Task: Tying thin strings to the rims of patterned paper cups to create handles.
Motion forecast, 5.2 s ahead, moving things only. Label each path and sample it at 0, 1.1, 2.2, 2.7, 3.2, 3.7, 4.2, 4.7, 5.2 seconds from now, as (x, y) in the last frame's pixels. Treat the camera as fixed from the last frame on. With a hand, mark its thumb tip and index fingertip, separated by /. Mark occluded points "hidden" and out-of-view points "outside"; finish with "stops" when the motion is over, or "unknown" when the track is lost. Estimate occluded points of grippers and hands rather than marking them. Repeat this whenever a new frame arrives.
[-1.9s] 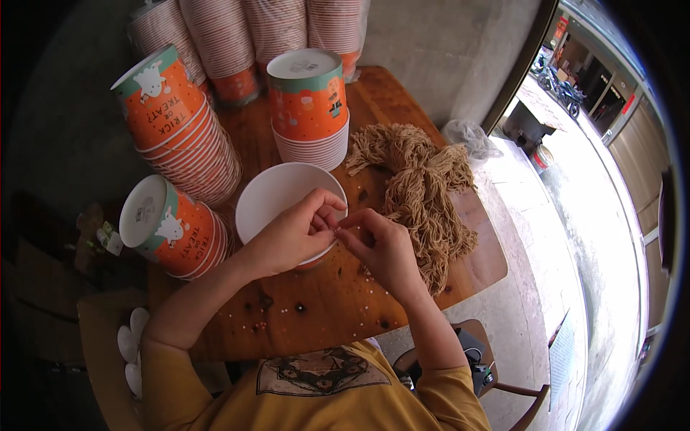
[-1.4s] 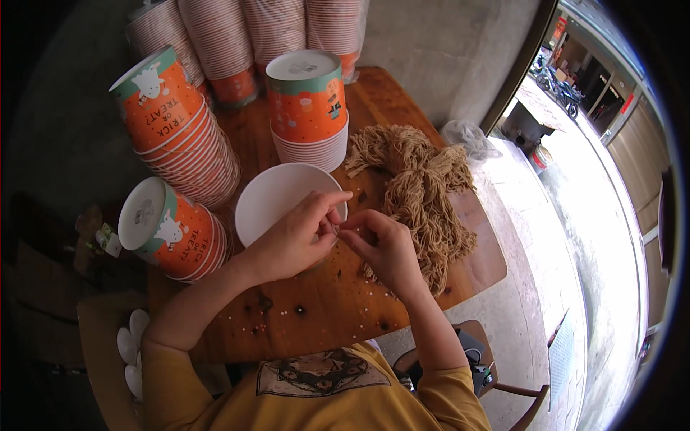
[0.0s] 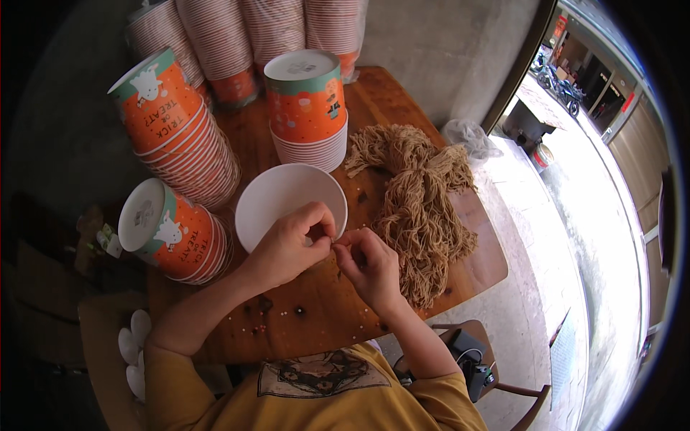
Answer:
thin tan string: (332, 245) (339, 235) (341, 236) (345, 234) (343, 236) (346, 236) (348, 248) stops
left hand: (328, 242)/(325, 232) (332, 234)/(329, 213) (335, 234)/(331, 217) (336, 234)/(334, 210) (339, 238)/(337, 216) (338, 244)/(341, 219) (338, 243)/(338, 220) (339, 247)/(337, 224) (339, 249)/(344, 225)
right hand: (336, 249)/(344, 244) (343, 237)/(345, 235) (344, 239)/(346, 237) (350, 232)/(351, 231) (354, 248)/(355, 234) (350, 241)/(358, 237) (355, 260)/(358, 254) (352, 257)/(353, 243) (352, 251)/(357, 246)

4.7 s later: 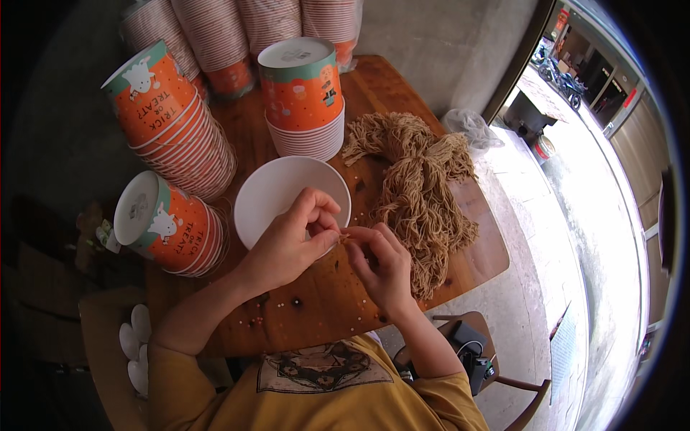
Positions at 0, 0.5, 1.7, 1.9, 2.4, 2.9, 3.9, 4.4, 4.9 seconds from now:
orange patterned paper cup: (289, 200) (289, 200) (289, 200) (289, 200) (289, 194) (303, 209) (278, 200) (299, 213) (300, 210)
thin tan string: (343, 234) (343, 237) (335, 237) (332, 234) (332, 236) (336, 251) (292, 216) (290, 215) (374, 201)
left hand: (335, 237)/(333, 212) (335, 238)/(339, 214) (322, 225)/(327, 229) (327, 225)/(328, 227) (323, 222)/(321, 216) (297, 269)/(301, 259) (280, 244)/(273, 236) (279, 263)/(280, 254) (258, 249)/(265, 247)
right hand: (349, 246)/(349, 232) (349, 240)/(353, 236) (345, 249)/(351, 234) (334, 248)/(342, 229) (335, 250)/(346, 244) (367, 246)/(369, 238) (298, 186)/(310, 186) (287, 205)/(296, 199) (286, 204)/(297, 199)

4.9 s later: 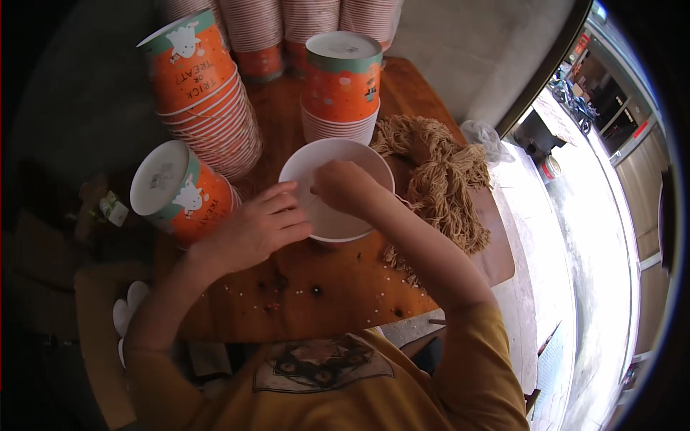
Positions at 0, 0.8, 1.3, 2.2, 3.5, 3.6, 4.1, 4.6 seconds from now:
orange patterned paper cup: (332, 199) (315, 190) (315, 190) (316, 179) (324, 182) (329, 181) (339, 180) (339, 180)
thin tan string: (401, 199) (363, 196) (389, 193) (373, 195) (352, 204) (354, 191) (365, 201) (363, 202)
left hand: (290, 233)/(298, 232) (395, 235)/(396, 199) (372, 267)/(373, 264) (338, 222)/(340, 209) (335, 232)/(347, 204) (339, 232)/(350, 212) (348, 210)/(343, 205) (357, 221)/(362, 202)
right hand: (315, 193)/(326, 189) (417, 170)/(398, 173) (407, 226)/(409, 207) (363, 239)/(365, 230) (347, 221)/(342, 230) (349, 221)/(342, 230) (381, 222)/(387, 216) (363, 214)/(361, 214)

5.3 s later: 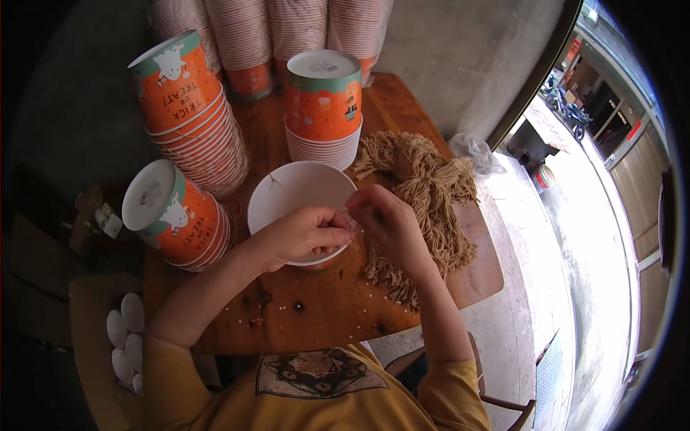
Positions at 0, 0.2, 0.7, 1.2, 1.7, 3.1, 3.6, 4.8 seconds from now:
thin tan string: (347, 213) (355, 208) (340, 241) (347, 230) (348, 234) (350, 228) (350, 226) (355, 231)
left hand: (347, 235)/(348, 240) (348, 231)/(349, 237) (351, 227)/(354, 228) (342, 229)/(347, 221) (343, 240)/(347, 224) (340, 240)/(342, 223) (344, 238)/(342, 209) (342, 236)/(338, 232)
right hand: (357, 211)/(356, 206) (364, 240)/(368, 226) (348, 250)/(355, 241) (358, 254)/(350, 236) (358, 242)/(360, 231) (351, 246)/(357, 243) (358, 240)/(362, 233) (362, 253)/(365, 249)

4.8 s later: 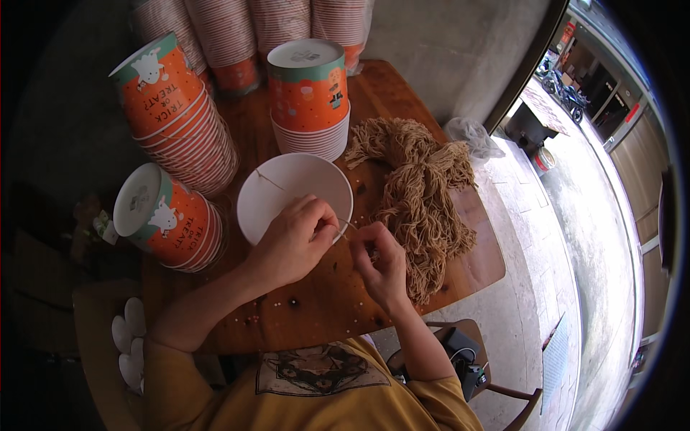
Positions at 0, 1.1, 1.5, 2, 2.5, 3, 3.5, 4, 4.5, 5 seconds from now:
orange patterned paper cup: (293, 194) (316, 215) (310, 214) (306, 219) (225, 311) (141, 202) (157, 211) stops
orange patterned paper cup: (308, 87) (308, 87) (308, 87) (308, 87) (308, 87) (308, 87) (305, 87) (304, 22) (325, 154) (304, 189)
thin tan string: (345, 223) (318, 251) (301, 234) (308, 231) (284, 248) hidden hidden hidden hidden hidden
left hand: (332, 228)/(328, 225) (279, 257)/(284, 256) (294, 245)/(287, 243) (290, 276)/(278, 263) (185, 253)/(185, 252) (76, 232)/(81, 212) (264, 206)/(257, 182) (272, 117)/(263, 97) (268, 189)/(271, 145) (258, 222)/(259, 188)
right hand: (354, 245)/(357, 241) (336, 233)/(338, 225) (313, 232)/(316, 225) (319, 221)/(326, 220) (280, 272)/(280, 257) (186, 194)/(186, 209) (308, 77)/(313, 62) (344, 29)/(351, 9) (384, 190)/(396, 178) (346, 228)/(350, 225)

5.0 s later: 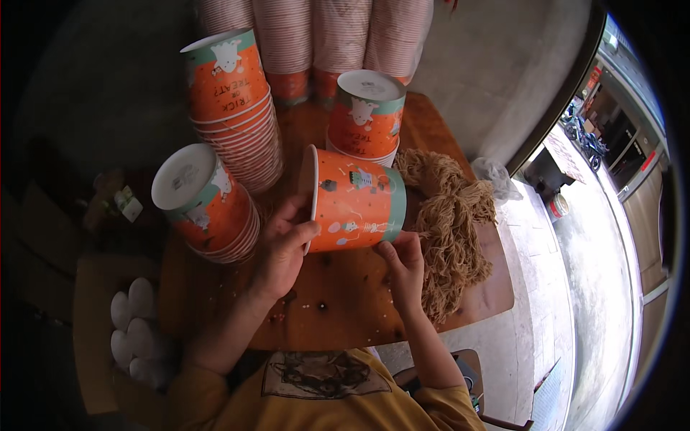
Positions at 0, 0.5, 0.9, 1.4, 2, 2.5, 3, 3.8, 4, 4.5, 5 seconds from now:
orange patterned paper cup: (355, 201) (337, 209) (347, 206) (339, 201) stops
thin tan string: hidden hidden hidden hidden (405, 252) (351, 283) (366, 252) (375, 245) (368, 241) (360, 238) (359, 238)
left hand: (315, 222)/(319, 192) (339, 243)/(353, 226) (349, 251)/(366, 240) (343, 247)/(355, 236) (383, 287)/(393, 254) (347, 280)/(343, 274) (344, 247)/(359, 229) (324, 253)/(341, 249) (340, 226)/(350, 220) (350, 230)/(354, 225) (349, 228)/(355, 224)
right hand: (385, 243)/(388, 241) (350, 269)/(350, 266) (375, 261)/(381, 238) (403, 259)/(398, 247) (394, 274)/(393, 259) (358, 292)/(363, 282) (367, 253)/(371, 254) (377, 251)/(383, 251) (369, 246)/(375, 245) (363, 243)/(366, 240) (365, 242)/(364, 241)

